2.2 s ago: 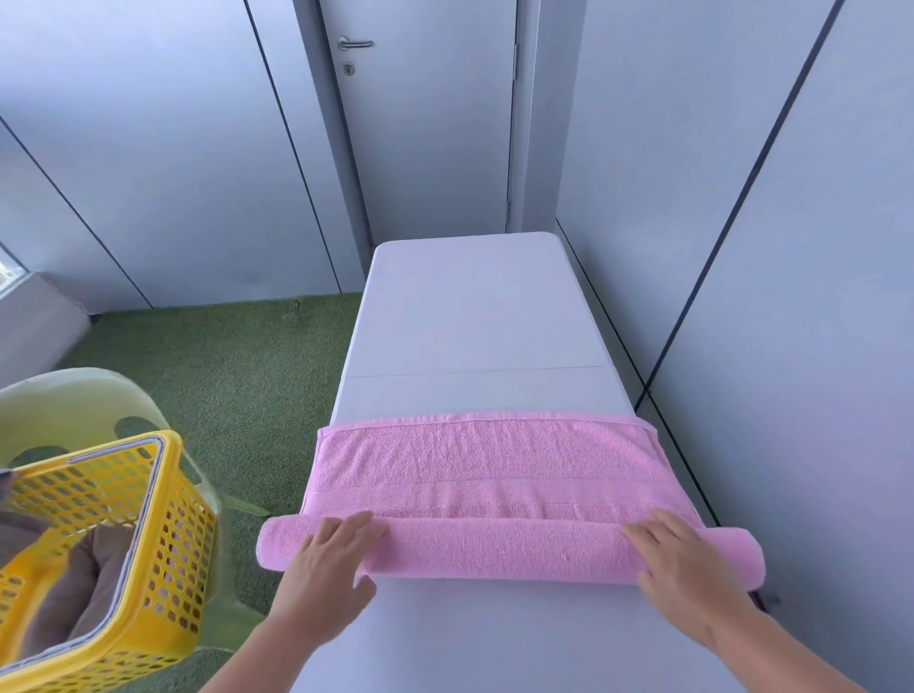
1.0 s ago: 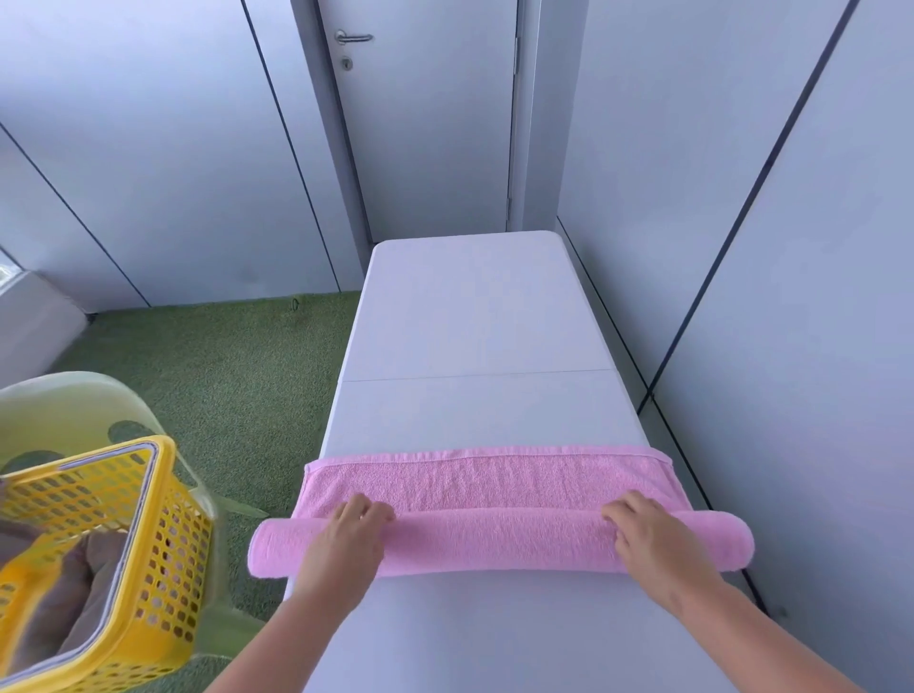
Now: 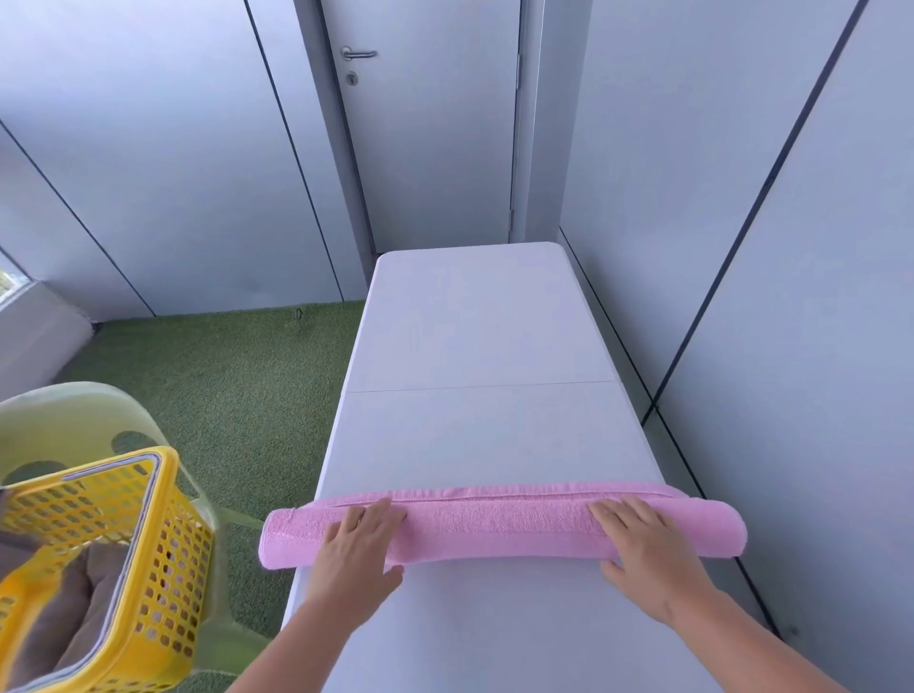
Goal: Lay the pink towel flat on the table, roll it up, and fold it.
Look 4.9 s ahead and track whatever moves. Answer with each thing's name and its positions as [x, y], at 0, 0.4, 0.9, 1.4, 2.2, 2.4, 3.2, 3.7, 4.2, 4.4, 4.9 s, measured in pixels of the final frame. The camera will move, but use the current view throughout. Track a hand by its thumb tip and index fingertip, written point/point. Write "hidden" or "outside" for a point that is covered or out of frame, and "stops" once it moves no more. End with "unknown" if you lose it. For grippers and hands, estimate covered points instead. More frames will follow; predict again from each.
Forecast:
pink towel: [500, 524] [501, 530] [500, 512] [498, 512] [496, 465] [497, 492] [516, 517] [435, 472] [55, 619] outside outside
left hand: [395, 597]/[400, 534] [386, 534]/[393, 507] [460, 548]/[464, 491] [366, 562]/[382, 494] [474, 495]/[454, 487] [464, 480]/[490, 511] [461, 558]/[486, 464] [387, 525]/[396, 434] outside outside outside
right hand: [613, 584]/[599, 530] [606, 512]/[596, 507] [536, 549]/[531, 493] [607, 539]/[586, 486] [519, 492]/[532, 491] [495, 499]/[515, 474] [567, 551]/[542, 466] [490, 490]/[459, 417] [125, 615]/[94, 529] outside [7, 565]/[1, 500]

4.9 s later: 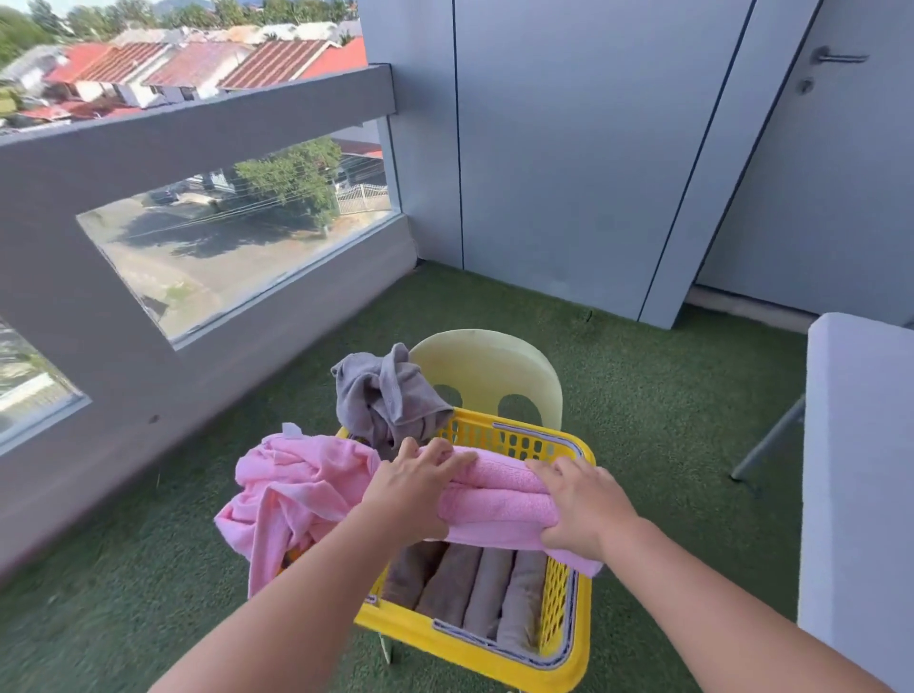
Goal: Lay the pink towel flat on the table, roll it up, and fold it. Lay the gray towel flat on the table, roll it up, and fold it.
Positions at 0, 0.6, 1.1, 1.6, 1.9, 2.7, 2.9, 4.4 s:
pink towel: [494, 503] [479, 499] [481, 517] [482, 528] [479, 514] [458, 500] stops
gray towel: [388, 400] [388, 400] [388, 400] [388, 400] [388, 400] [394, 398] [391, 401] [837, 463]
left hand: [442, 526]/[472, 455] [434, 489]/[461, 439] [441, 498]/[462, 454] [442, 509]/[457, 467] [438, 490]/[453, 462] [349, 406]/[359, 385] [348, 395]/[348, 365] [853, 499]/[911, 462]
right hand: [541, 532]/[529, 455] [510, 497]/[506, 449] [506, 515]/[504, 468] [497, 535]/[502, 479] [492, 514]/[501, 464] [405, 423]/[425, 373] [387, 409]/[409, 362] [892, 533]/outside

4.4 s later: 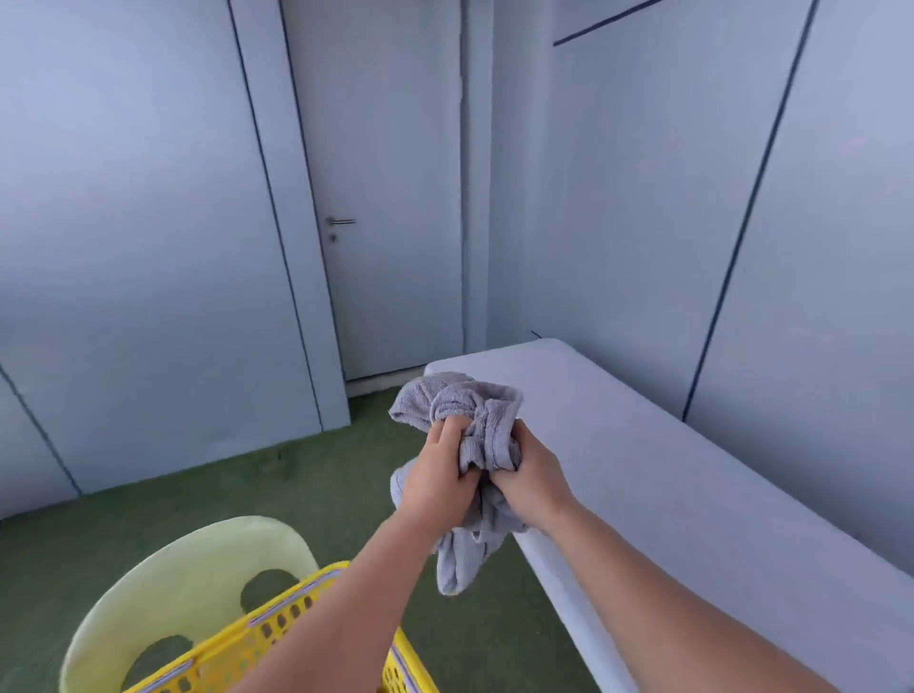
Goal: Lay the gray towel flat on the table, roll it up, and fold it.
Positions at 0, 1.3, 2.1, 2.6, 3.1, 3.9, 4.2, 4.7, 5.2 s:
gray towel: [464, 450] [748, 548] [713, 515] [691, 565] [648, 445] [578, 347] [599, 405] [636, 470] [652, 507]
left hand: [472, 464]/[475, 431] [739, 481]/[737, 476] [680, 484]/[657, 482] [662, 561]/[664, 581] [663, 404]/[650, 410] [480, 394]/[490, 379] [520, 494]/[524, 470] outside/[606, 641] outside
right hand: [489, 467]/[487, 436] [826, 457]/[804, 464] [774, 403]/[783, 413] [761, 492]/[767, 502] [696, 393]/[681, 394] [732, 325]/[700, 319] [792, 411]/[757, 404] outside/[886, 513] outside

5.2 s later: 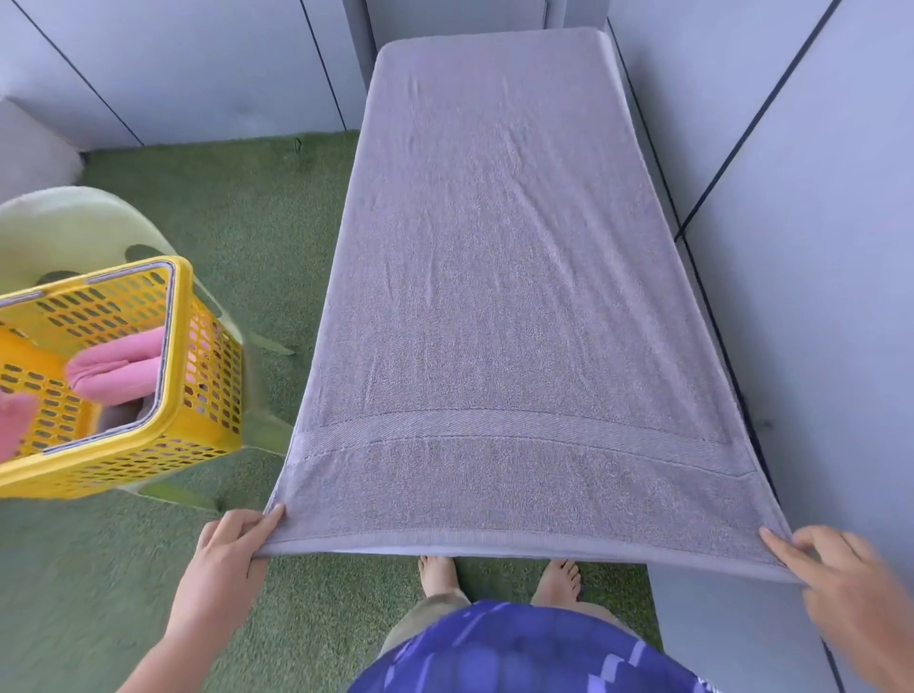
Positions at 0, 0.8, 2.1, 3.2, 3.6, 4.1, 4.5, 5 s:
gray towel: [507, 307] [497, 304] [500, 281] [491, 323] [492, 328] [505, 305] [506, 304] [502, 284]
left hand: [260, 571]/[280, 515] [369, 459]/[363, 420] [415, 332]/[401, 301] [341, 522]/[349, 505] [309, 564]/[318, 547] [286, 484]/[297, 472] [304, 509]/[318, 482] [303, 454]/[313, 456]
right hand: [827, 583]/[778, 547] [618, 452]/[629, 411] [583, 341]/[600, 303] [685, 557]/[660, 519] [727, 565]/[722, 562] [751, 489]/[735, 483] [719, 527]/[693, 486] [718, 455]/[701, 462]

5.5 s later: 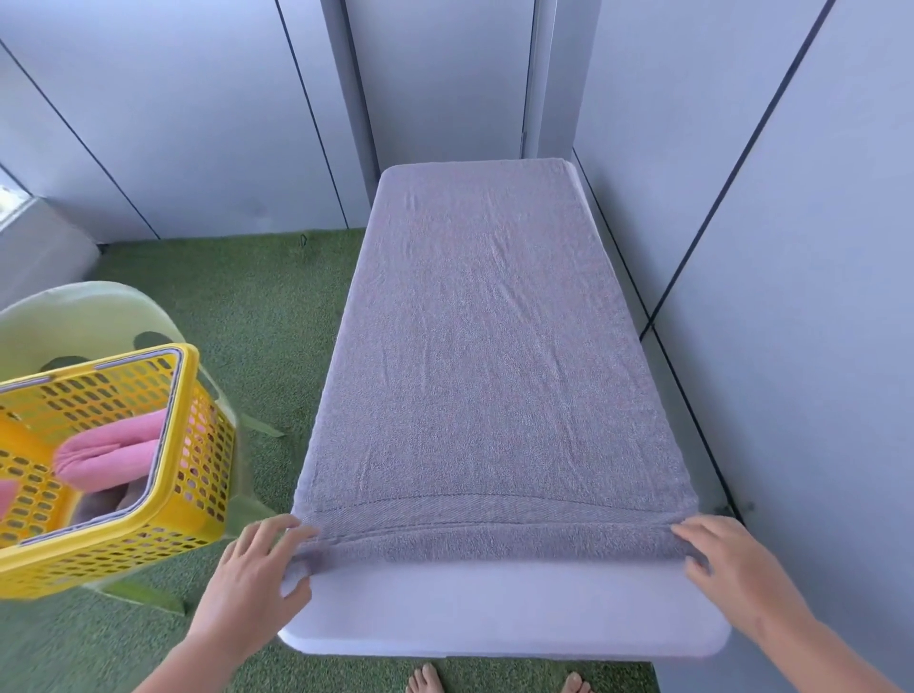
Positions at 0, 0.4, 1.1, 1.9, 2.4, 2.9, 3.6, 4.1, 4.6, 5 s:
gray towel: [488, 369] [491, 367] [486, 364] [486, 344] [485, 337] stops
left hand: [301, 591]/[311, 548] [291, 541]/[289, 508] [295, 527]/[291, 545] [306, 512]/[309, 506] [298, 485]/[311, 476] [310, 491]/[314, 506] [316, 485]/[323, 480] [311, 486]/[305, 503] [318, 493]/[319, 496] [312, 488]/[325, 478]
right hand: [701, 582]/[680, 546] [700, 572]/[682, 548] [687, 531]/[698, 555] [678, 512]/[675, 520] [677, 487]/[657, 470] [671, 490]/[672, 504] [670, 497]/[654, 474] [668, 470]/[684, 484] [659, 479]/[659, 489] [674, 479]/[653, 467]

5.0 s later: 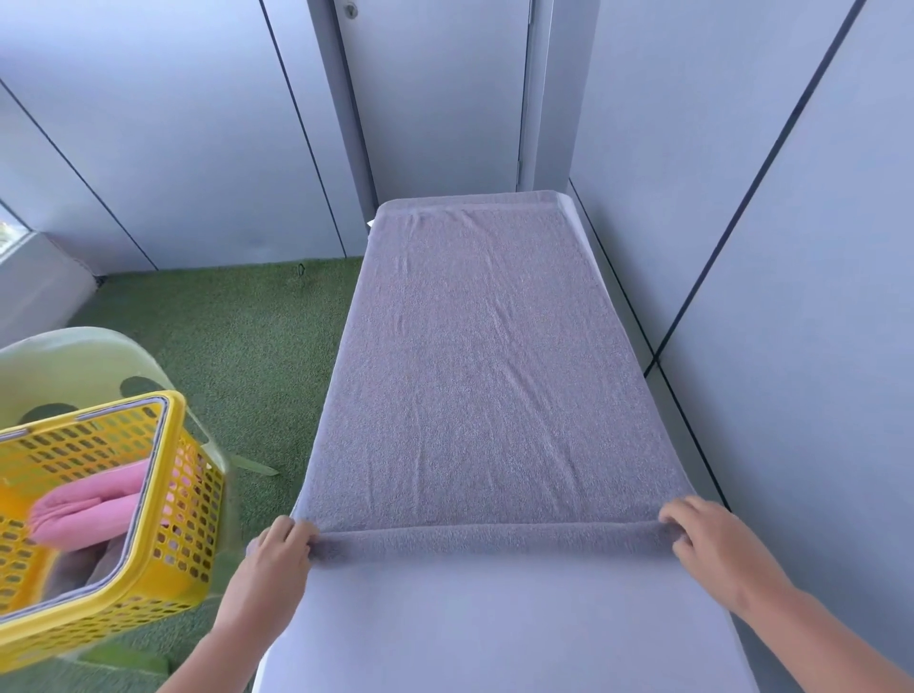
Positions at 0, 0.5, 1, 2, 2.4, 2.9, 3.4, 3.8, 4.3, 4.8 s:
left hand: [299, 559]/[312, 550] [305, 572]/[310, 577] [317, 583]/[328, 549] [315, 573]/[323, 566] [300, 563]/[319, 543] [310, 566]/[313, 566] [311, 575]/[324, 542] [309, 565]/[310, 573] [314, 586]/[323, 538] [311, 554]/[315, 552]
right hand: [692, 548]/[669, 534] [679, 552]/[698, 569] [685, 570]/[655, 531] [683, 564]/[681, 562] [682, 533]/[663, 531] [669, 545]/[681, 561] [671, 541]/[647, 511] [659, 530]/[667, 547] [671, 545]/[647, 512] [667, 522]/[656, 521]

